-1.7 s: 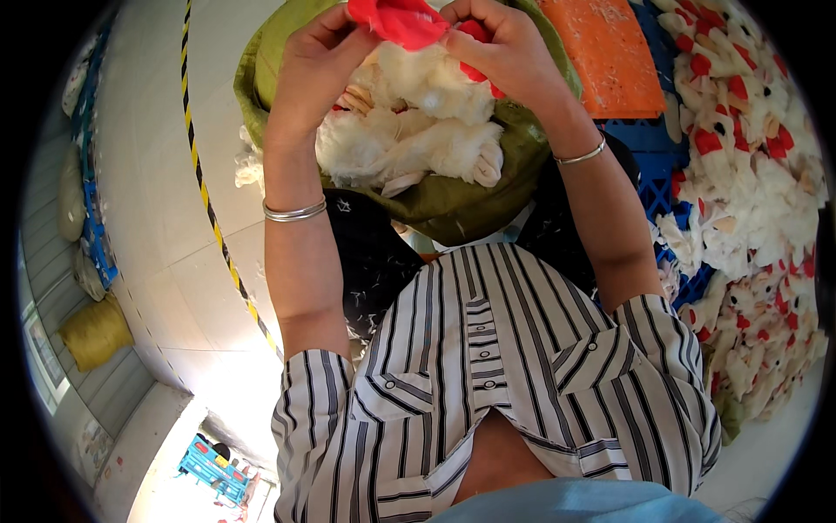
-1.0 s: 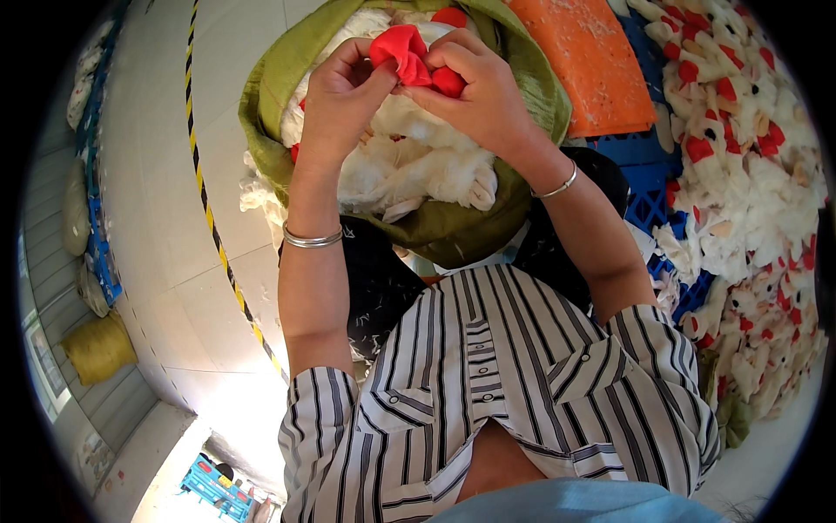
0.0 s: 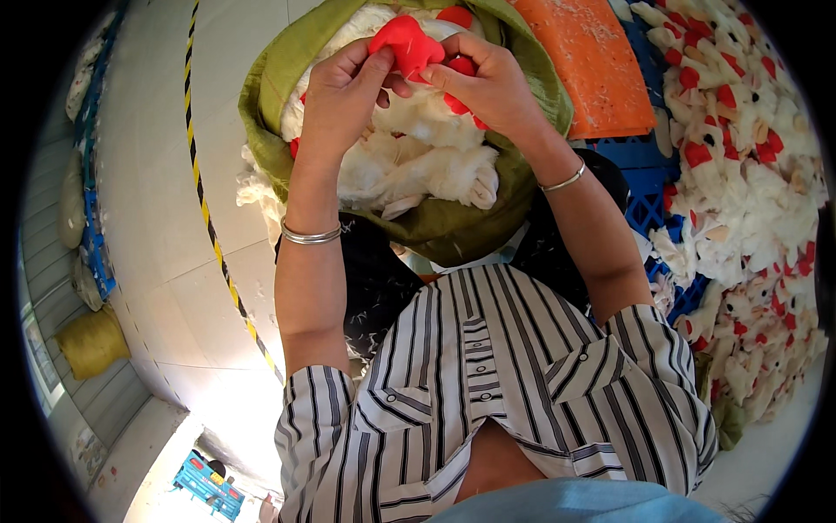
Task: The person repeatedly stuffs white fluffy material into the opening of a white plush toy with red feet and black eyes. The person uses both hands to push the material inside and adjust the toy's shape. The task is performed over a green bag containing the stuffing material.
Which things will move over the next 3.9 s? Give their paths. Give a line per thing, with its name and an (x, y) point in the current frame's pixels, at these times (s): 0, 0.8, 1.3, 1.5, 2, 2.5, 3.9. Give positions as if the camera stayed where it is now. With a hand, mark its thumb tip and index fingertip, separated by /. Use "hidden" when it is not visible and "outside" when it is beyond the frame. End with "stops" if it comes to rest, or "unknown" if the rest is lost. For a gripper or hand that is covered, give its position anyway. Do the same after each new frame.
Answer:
white plush lamb toy with red feet: (425, 98) (437, 102) (429, 72) (416, 77) (539, 32) hidden hidden
white plush lamb toy with red feet: (415, 174) (415, 174) (415, 174) (415, 174) (415, 174) (393, 169) (434, 77)
left hand: (392, 50)/(406, 53) (421, 79)/(419, 82) (244, 59)/(265, 61) (206, 70)/(231, 38) (288, 30)/(339, 13) (315, 17)/(346, 12) (384, 99)/(387, 74)
right hand: (439, 69)/(428, 65) (434, 75)/(428, 66) (516, 22)/(518, 25) (560, 1)/(553, 8) (580, 30)/(583, 15) (425, 176)/(422, 153) (501, 26)/(473, 8)

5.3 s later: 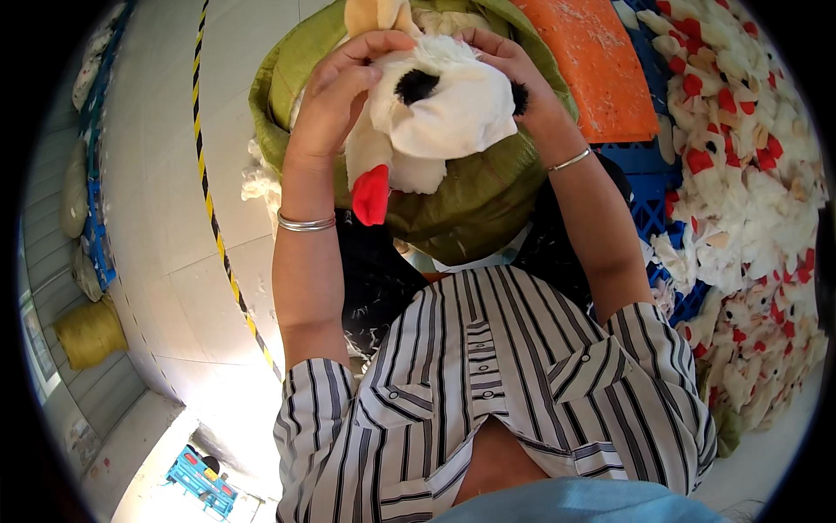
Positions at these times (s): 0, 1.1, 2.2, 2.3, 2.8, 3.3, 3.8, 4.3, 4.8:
white plush lamb toy with red feet: (431, 105) (403, 88) (398, 96) (398, 108) (411, 121) (397, 129) (410, 105) (402, 108) (411, 108)
left hand: (388, 74)/(406, 40) (244, 61)/(258, 72) (357, 40)/(361, 58) (361, 38)/(367, 60) (402, 61)/(388, 91) (394, 48)/(393, 68) (362, 33)/(376, 47) (356, 38)/(366, 38) (385, 37)/(394, 36)
right hand: (461, 53)/(439, 44) (555, 11)/(538, 4) (474, 31)/(460, 13) (431, 84)/(423, 63) (464, 44)/(465, 40) (399, 117)/(429, 108) (483, 35)/(472, 56) (422, 90)/(421, 74) (430, 93)/(414, 102)

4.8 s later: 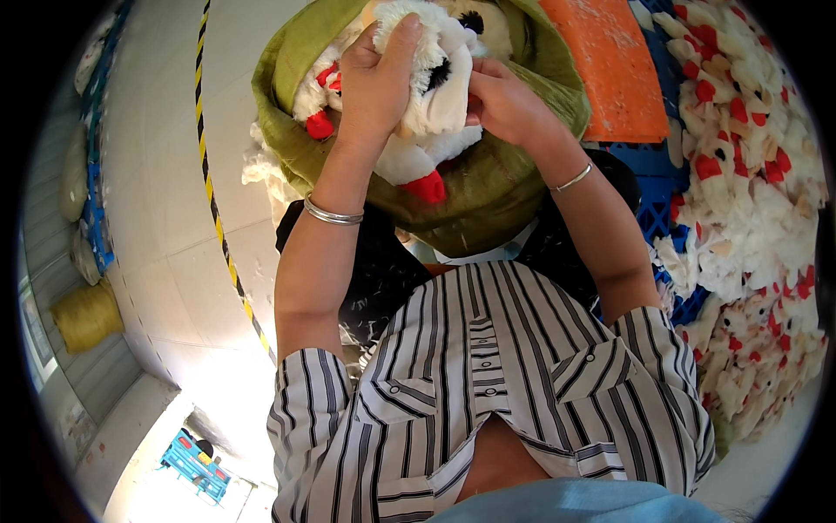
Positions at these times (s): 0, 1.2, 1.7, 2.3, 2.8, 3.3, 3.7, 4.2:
white plush lamb toy with red feet: (428, 94) (473, 58) (477, 65) (440, 97) (442, 112) (449, 108) (442, 102) (449, 116)
left hand: (401, 21)/(410, 21) (448, 78)/(420, 39) (438, 57)/(427, 34) (434, 52)/(423, 48) (443, 65)/(440, 58) (440, 74)/(438, 63) (428, 53)/(424, 45) (452, 65)/(453, 66)
right hand: (445, 81)/(427, 89) (516, 34)/(504, 7) (537, 17)/(510, 7) (521, 24)/(516, 15) (471, 60)/(472, 44) (506, 33)/(500, 26) (529, 20)/(531, 8) (456, 52)/(452, 44)

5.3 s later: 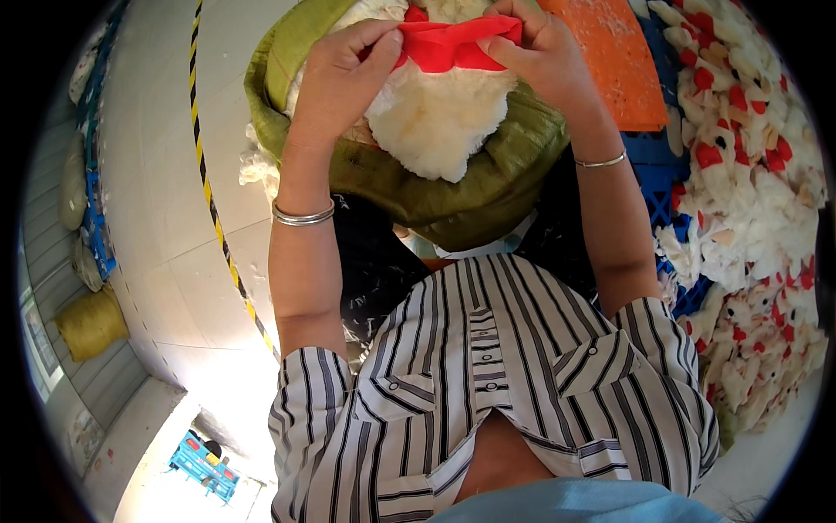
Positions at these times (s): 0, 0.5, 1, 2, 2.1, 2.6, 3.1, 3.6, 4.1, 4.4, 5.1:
white plush lamb toy with red feet: (438, 105) (447, 78) (435, 75) (440, 106) (436, 108) stops
left hand: (397, 36)/(406, 36) (309, 72)/(303, 69) (238, 44)/(246, 15) (430, 35)/(431, 7) (432, 28)/(434, 11) (422, 31)/(412, 24) (444, 39)/(434, 33) (439, 51)/(433, 43) (433, 53)/(438, 42) (411, 39)/(417, 30) (384, 30)/(396, 26)
right hand: (484, 45)/(480, 32) (614, 2)/outside (632, 2)/(630, 3) (470, 28)/(472, 27) (453, 43)/(454, 35) (453, 38)/(458, 35) (449, 49)/(447, 39) (470, 38)/(460, 30) (454, 45)/(454, 44) (437, 65)/(438, 57) (443, 64)/(448, 60)

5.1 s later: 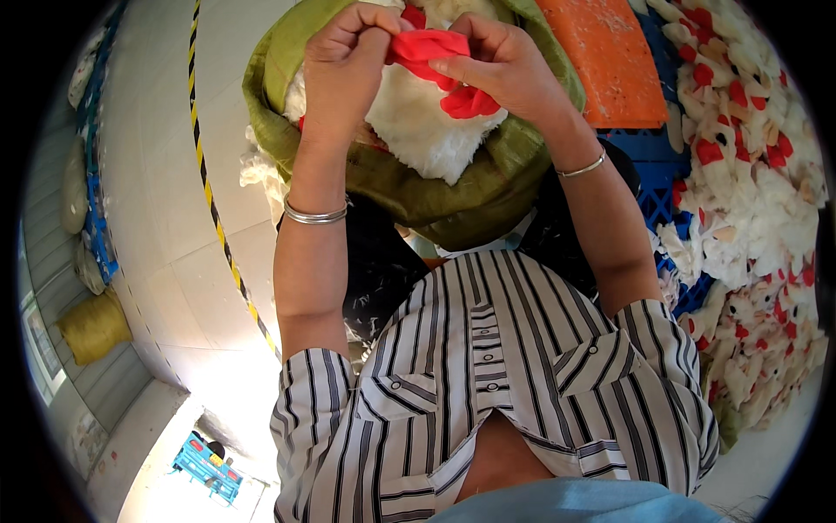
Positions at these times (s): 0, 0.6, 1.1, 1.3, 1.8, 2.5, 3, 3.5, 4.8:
white plush lamb toy with red feet: (431, 111) (436, 114) (438, 116) (440, 119) (440, 121) (440, 118) (432, 120) (405, 77) hidden
left hand: (380, 31)/(392, 26) (422, 37)/(423, 34) (416, 30)/(419, 27) (449, 44)/(444, 45) (441, 39)/(445, 36) (420, 57)/(427, 41) (410, 51)/(410, 33) (179, 75)/(198, 46) outside
right hand: (439, 64)/(444, 60) (447, 48)/(446, 37) (462, 28)/(468, 17) (466, 29)/(471, 22) (464, 26)/(449, 42) (465, 42)/(462, 36) (469, 48)/(469, 47) outside (434, 107)/(441, 86)

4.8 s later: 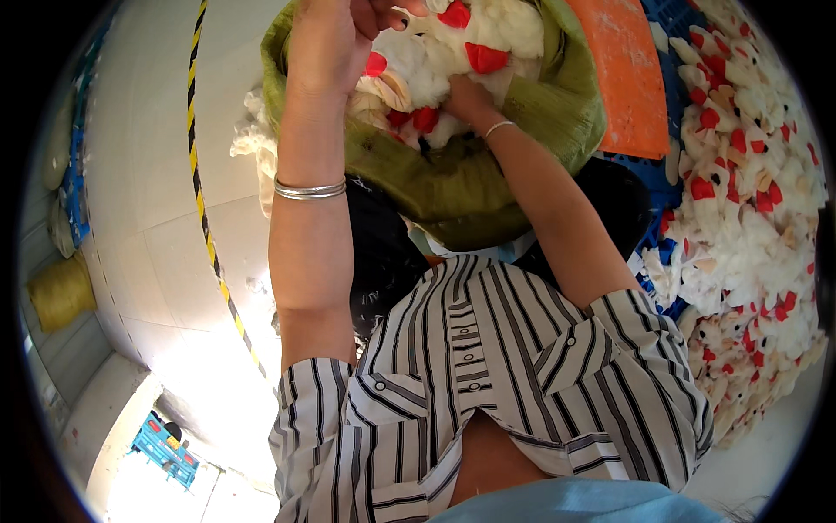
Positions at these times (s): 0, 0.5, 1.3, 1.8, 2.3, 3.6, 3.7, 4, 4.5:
white plush lamb toy with red feet: (425, 72) (441, 104) (437, 110) (451, 93) (437, 63) (471, 106) (469, 107) (462, 102) (456, 79)
left hand: outside (428, 7)/(430, 14) (415, 26)/(416, 23) (409, 36)/(408, 47) outside/(435, 3) (458, 24)/(459, 14) (471, 36)/(472, 19) (460, 36)/(465, 2) (387, 46)/(391, 25)
right hand: (441, 105)/(450, 85) (501, 95)/(492, 85) (476, 68)/(490, 57) (516, 14)/(501, 8) (472, 122)/(452, 96) (496, 69)/(476, 50) (491, 73)/(472, 57) (479, 77)/(466, 52) (553, 14)/(538, 10)

